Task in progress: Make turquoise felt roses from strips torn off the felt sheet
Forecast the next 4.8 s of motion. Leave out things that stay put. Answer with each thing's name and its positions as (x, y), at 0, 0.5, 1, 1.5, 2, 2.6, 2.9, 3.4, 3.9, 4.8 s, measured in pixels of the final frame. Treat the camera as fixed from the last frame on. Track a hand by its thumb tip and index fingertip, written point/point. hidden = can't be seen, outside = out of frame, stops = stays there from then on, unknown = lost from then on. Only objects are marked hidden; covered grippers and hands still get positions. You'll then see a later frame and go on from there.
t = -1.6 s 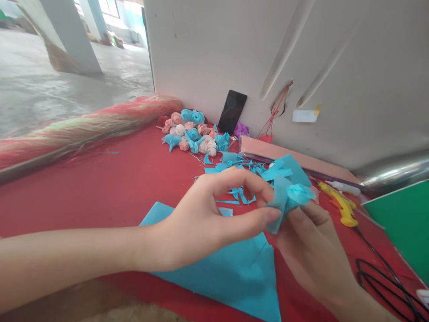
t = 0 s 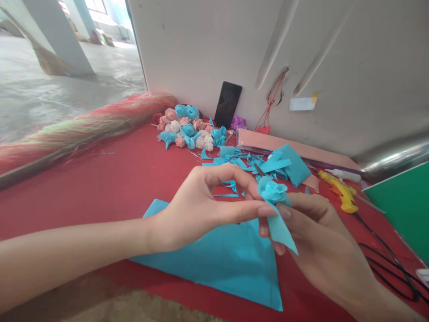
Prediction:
turquoise felt rose: (273, 196) (265, 191) (263, 189) (264, 190) (264, 191) (263, 193) (267, 196) (265, 201) (262, 203) (269, 205)
left hand: (280, 208)/(266, 207) (269, 207)/(253, 195) (262, 200)/(248, 179) (263, 199)/(263, 178) (267, 200)/(262, 184) (261, 202)/(262, 184) (266, 199)/(272, 193) (264, 197)/(257, 195) (257, 201)/(249, 202) (242, 197)/(239, 216)
right hand: (272, 199)/(249, 202) (253, 217)/(251, 217) (256, 203)/(256, 227) (257, 204)/(252, 229) (257, 202)/(253, 229) (249, 207)/(258, 235) (262, 205)/(258, 223) (265, 211)/(259, 225) (261, 212)/(254, 225) (272, 220)/(263, 241)

